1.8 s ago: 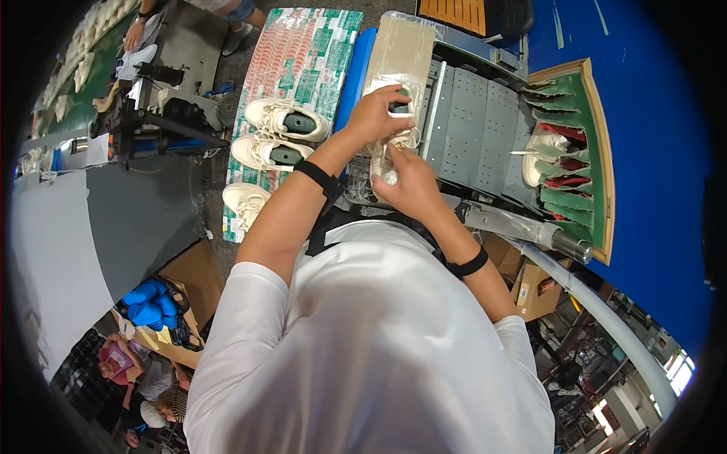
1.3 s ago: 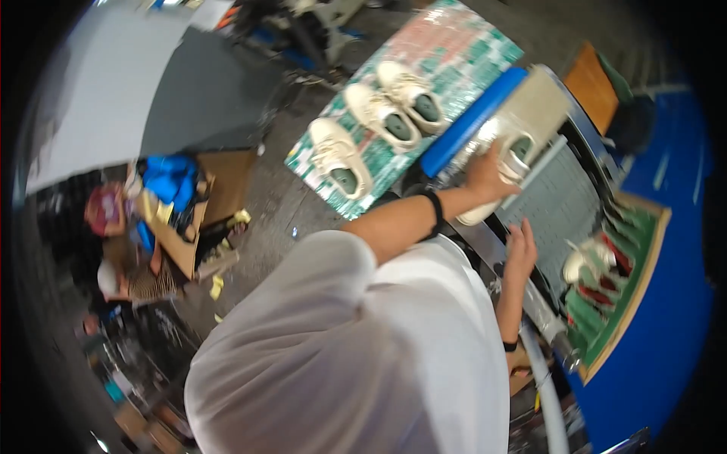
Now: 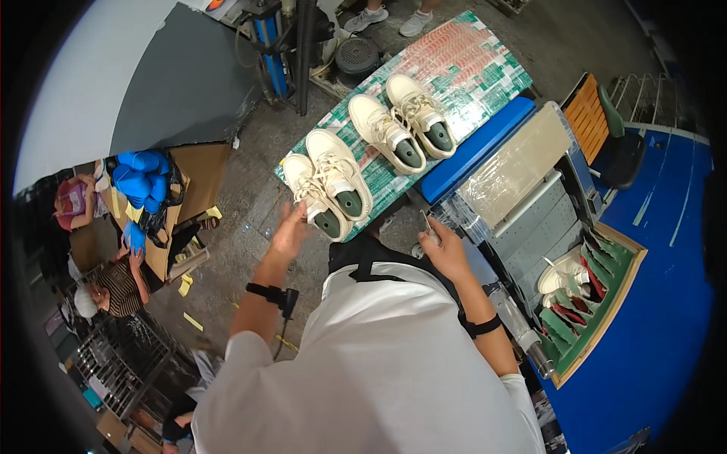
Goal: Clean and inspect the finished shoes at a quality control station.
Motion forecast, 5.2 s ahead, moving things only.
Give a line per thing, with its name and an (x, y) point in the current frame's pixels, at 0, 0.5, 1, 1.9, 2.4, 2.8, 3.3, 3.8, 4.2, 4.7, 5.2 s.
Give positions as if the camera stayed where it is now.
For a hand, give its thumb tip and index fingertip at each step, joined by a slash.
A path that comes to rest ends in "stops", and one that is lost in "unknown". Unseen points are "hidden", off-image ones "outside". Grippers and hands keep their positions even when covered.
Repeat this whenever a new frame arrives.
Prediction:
cream sneaker with green last: (314, 197) (348, 200) (335, 194) (310, 183) stops
cream sneaker with green last: (561, 272) (561, 272) (561, 272) (524, 242) (497, 210) (497, 213) (496, 208) (492, 213) (490, 212) (491, 210) (480, 193)
small white-handled hand tool: (431, 229) (455, 242) (490, 300) (503, 290) (484, 247) (484, 249) (483, 253) (492, 278) (483, 262) (485, 257) (480, 237)
left hand: (308, 208)/(296, 202) (350, 204)/(346, 191) (520, 237)/(535, 215) (521, 235)/(515, 217) (467, 195)/(468, 183) (508, 208)/(521, 165) (507, 206)/(522, 176) (509, 201)/(523, 175) (506, 202)/(521, 175) (505, 200)/(521, 172) (490, 193)/(473, 161)
right hand: (421, 237)/(430, 221) (446, 249)/(456, 235) (486, 303)/(492, 289) (500, 291)/(505, 280) (481, 248)/(488, 237) (480, 244)/(503, 217) (470, 253)/(491, 226) (482, 275)/(506, 255) (475, 260)/(502, 238) (474, 257)/(492, 232) (489, 224)/(482, 215)

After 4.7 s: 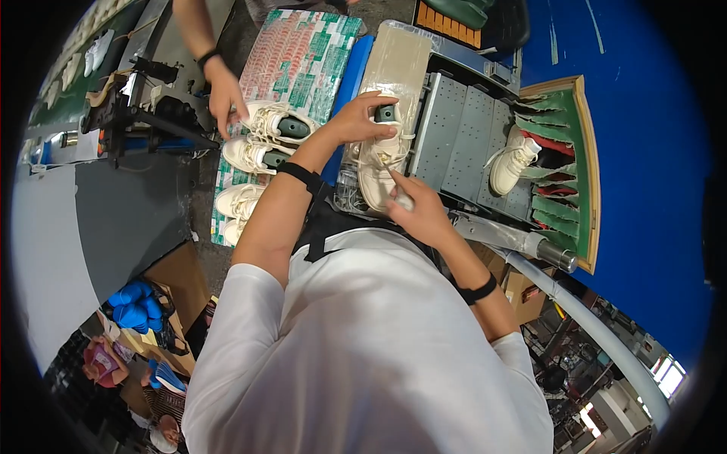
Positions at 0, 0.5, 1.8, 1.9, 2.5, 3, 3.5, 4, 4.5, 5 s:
cream sneaker with green last: (382, 153) (363, 146) (275, 132) stops
cream sneaker with green last: (512, 162) (512, 162) (483, 150) (482, 149) (393, 140) (386, 150) (390, 147) (391, 149) (390, 146) (387, 152)
small white-handled hand tool: (401, 199) (398, 183) hidden hidden (435, 200) (415, 184) (389, 164) (394, 176) (381, 176) (418, 182)
left hand: (393, 136)/(395, 101) (376, 139)/(346, 124) (500, 165)/(489, 139) (501, 164)/(490, 139) (409, 158)/(387, 137) (365, 143)/(364, 145) (403, 136)/(399, 104) (400, 136)/(398, 105) stops
right hand: (387, 206)/(394, 172) (394, 167)/(389, 163) (467, 250)/(459, 244) (470, 254)/(462, 248) (439, 205)/(433, 194) (388, 191)/(400, 152) (375, 169)/(384, 153) (379, 182)/(389, 153) (368, 183)/(372, 155) (404, 185)/(421, 152)

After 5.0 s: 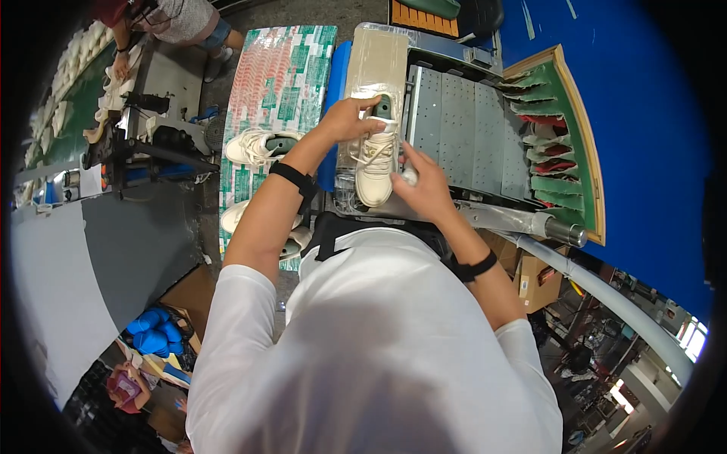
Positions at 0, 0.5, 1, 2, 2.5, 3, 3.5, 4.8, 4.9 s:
small white-handled hand tool: (408, 174) (405, 199) (423, 214) (401, 177) (417, 222) (401, 174) (398, 179) (425, 171) (430, 177)
left hand: (382, 129)/(378, 100) (380, 131)/(378, 113) (392, 131)/(378, 119) (382, 126)/(364, 109) (384, 126)/(364, 103) (385, 127)/(365, 108) (387, 128)/(366, 109) (415, 141)/(376, 113) (402, 136)/(369, 114)
right hand: (394, 179)/(406, 144) (394, 205)/(407, 170) (410, 222)/(420, 187) (389, 179)/(400, 150) (409, 222)/(421, 189) (388, 177)/(400, 145) (390, 184)/(402, 151) (427, 169)/(424, 162) (430, 169)/(426, 162)

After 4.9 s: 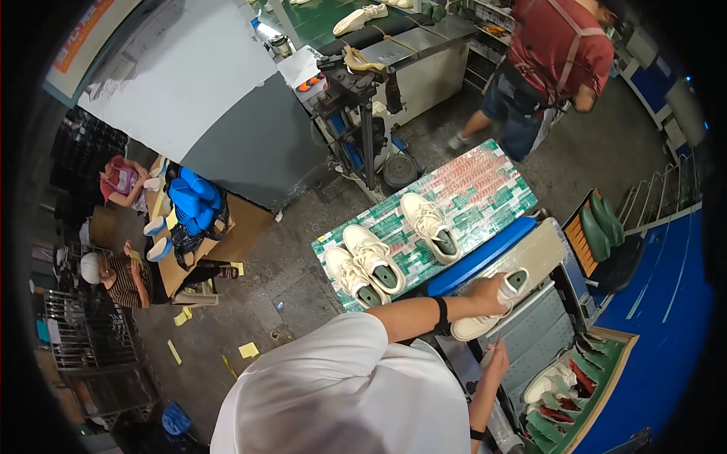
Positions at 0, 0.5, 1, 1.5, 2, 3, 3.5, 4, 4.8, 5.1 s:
cream sneaker with green last: (492, 304) (400, 240) (392, 230) stops
cream sneaker with green last: (549, 382) (549, 382) (549, 382) (559, 379) (546, 371) (504, 305) (504, 304) (497, 311) stops
small white-handled hand tool: (491, 352) (479, 361) (472, 397) (464, 430) (488, 410) (478, 330) (467, 316) (488, 340) (473, 354) (474, 332)
left hand: (507, 313)/(503, 279) (397, 264)/(419, 254) (437, 303)/(444, 289) (545, 376)/(561, 342) (528, 353)/(528, 339) (507, 297)/(521, 281) (509, 300)/(522, 283) (512, 306)/(525, 275) stops
right hand: (498, 348)/(498, 340) (489, 353)/(487, 347) (463, 373)/(471, 366) (461, 428)/(469, 424) (489, 413)/(491, 404) (472, 329)/(502, 310) (461, 317)/(467, 303) (483, 334)/(508, 322) (467, 351)/(495, 337) (471, 329)/(496, 313)

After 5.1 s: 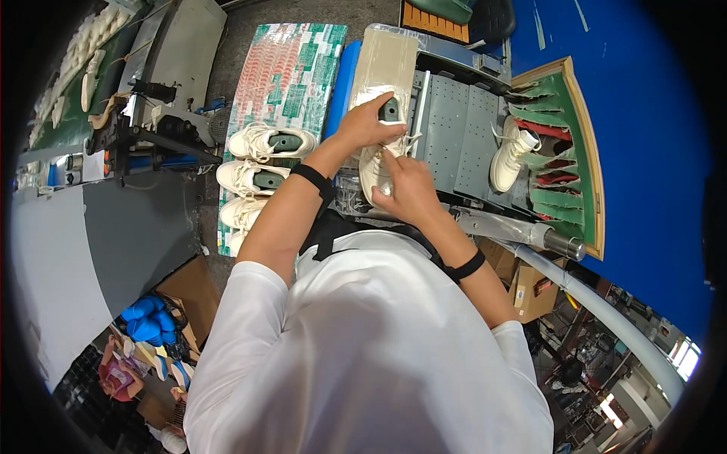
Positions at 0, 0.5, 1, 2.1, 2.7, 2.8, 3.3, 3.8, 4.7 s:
cream sneaker with green last: (383, 148) (369, 147) (352, 142) (291, 75) stops
cream sneaker with green last: (512, 157) (512, 157) (512, 157) (512, 157) (468, 136) (455, 138) (377, 146) (379, 148) (381, 152)
small white-handled hand tool: (385, 187) (408, 175) (395, 174) hidden (463, 245) (457, 236) (419, 185) (381, 179) (402, 179)
left hand: (405, 132)/(390, 95) (375, 121)/(362, 87) (360, 124)/(341, 119) (337, 78)/(342, 53) (478, 140)/(472, 127) (464, 136)/(458, 126) (368, 154)/(357, 146) (386, 130)/(387, 99) (396, 130)/(380, 111)
right hand: (379, 188)/(388, 153) (407, 176)/(406, 163) (394, 169)/(393, 165) (426, 230)/(423, 223) (463, 249)/(461, 241) (462, 241)/(457, 234) (407, 189)/(413, 161) (373, 180)/(385, 144) (394, 183)/(408, 147)

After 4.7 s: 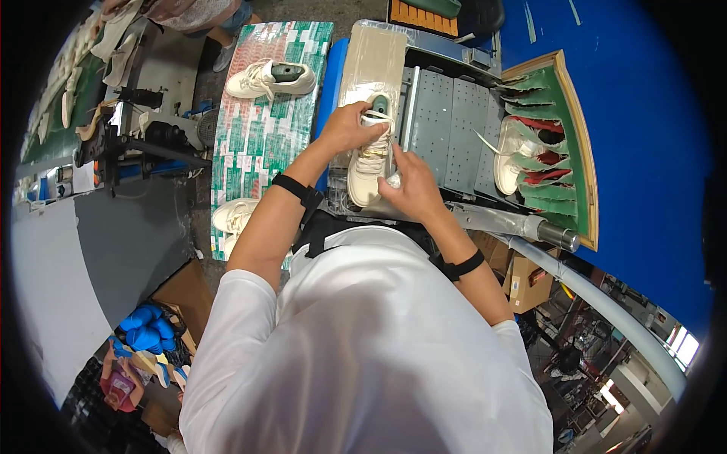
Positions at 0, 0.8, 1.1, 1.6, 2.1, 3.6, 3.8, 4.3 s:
cream sneaker with green last: (370, 151) (369, 152) (373, 153) (371, 153) (370, 155) (370, 150) (364, 149) (282, 99)
small white-handled hand tool: (393, 178) (415, 223) (401, 184) (402, 179) (391, 199) hidden hidden (438, 209)
left hand: (385, 129)/(369, 109) (383, 127)/(365, 104) (386, 128)/(367, 104) (387, 127)/(369, 107) (388, 128)/(369, 103) (398, 140)/(365, 106) (388, 140)/(360, 112) (304, 96)/(308, 76)
right hand: (385, 182)/(398, 145) (401, 229)/(407, 193) (388, 188)/(398, 156) (387, 182)/(402, 151) (382, 201)/(397, 166) (427, 168)/(427, 154) (430, 185)/(434, 176) (432, 213)/(438, 202)

